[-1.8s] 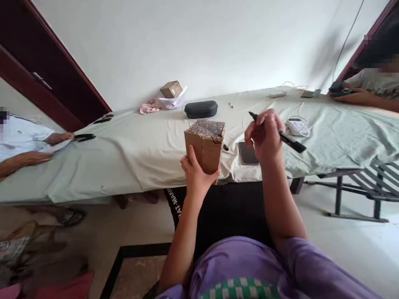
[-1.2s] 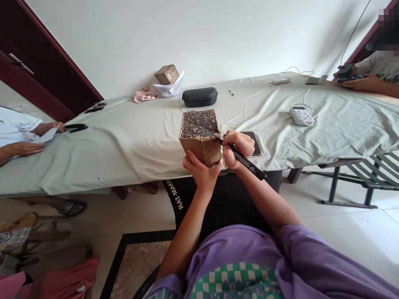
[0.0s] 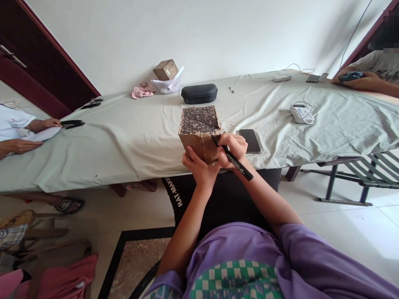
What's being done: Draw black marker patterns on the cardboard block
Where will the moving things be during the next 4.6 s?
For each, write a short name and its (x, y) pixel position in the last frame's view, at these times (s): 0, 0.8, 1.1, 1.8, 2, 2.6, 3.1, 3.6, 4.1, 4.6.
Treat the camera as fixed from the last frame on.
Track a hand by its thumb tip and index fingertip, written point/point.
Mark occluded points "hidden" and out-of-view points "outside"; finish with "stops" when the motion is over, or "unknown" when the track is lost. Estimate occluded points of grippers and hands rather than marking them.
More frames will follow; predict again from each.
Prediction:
cardboard block with black patterns: (199, 133) (199, 132) (198, 132) (200, 131) (200, 130) (201, 130) (205, 130) (207, 131) stops
black marker pen: (234, 161) (244, 151) (244, 147) (244, 153) (248, 146) (249, 144) (250, 141) (257, 148) stops
left hand: (221, 155)/(187, 148) (218, 157)/(184, 146) (218, 159)/(182, 144) (223, 158)/(182, 145) (221, 159)/(183, 143) (222, 161)/(184, 141) (224, 161)/(188, 140) stops
right hand: (219, 148)/(222, 150) (227, 143)/(226, 143) (226, 139)/(224, 138) (225, 141)/(224, 140) (228, 135)/(230, 136) (232, 134)/(232, 134) (234, 130)/(235, 132) (236, 137)/(235, 138) (241, 136)/(240, 138) (240, 137)/(238, 140)

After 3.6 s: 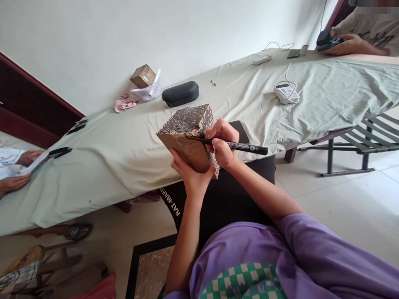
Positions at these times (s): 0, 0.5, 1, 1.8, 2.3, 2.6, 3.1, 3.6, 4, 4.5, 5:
black marker pen: (235, 145) (237, 145) (236, 147) (238, 148) (237, 148) (236, 150) (236, 154) (235, 154) (233, 165) (241, 156) (251, 140)
right hand: (210, 139)/(212, 139) (215, 137)/(215, 139) (213, 138)/(214, 141) (214, 139)/(215, 141) (215, 139)/(214, 141) (212, 141)/(213, 142) (213, 144)/(214, 143) (213, 144)/(213, 145) (212, 146)/(214, 149) (220, 141)/(222, 144) (220, 133)/(223, 139)

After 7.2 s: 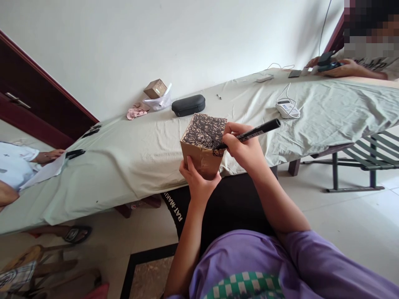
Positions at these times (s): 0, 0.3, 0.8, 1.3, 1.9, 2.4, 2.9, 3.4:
cardboard block with black patterns: (203, 144) (200, 144) (188, 146) (182, 144) stops
black marker pen: (248, 135) (247, 134) (255, 123) (232, 134) (214, 153) (214, 153) (214, 149) (215, 140)
left hand: (214, 172)/(187, 155) (212, 172)/(184, 155) (205, 167)/(171, 159) (200, 165)/(172, 158) stops
right hand: (225, 139)/(232, 145) (227, 137)/(232, 144) (234, 129)/(239, 130) (229, 130)/(224, 134) (215, 166)/(210, 152) (218, 166)/(211, 155) (219, 161)/(212, 156) (216, 147)/(212, 143)

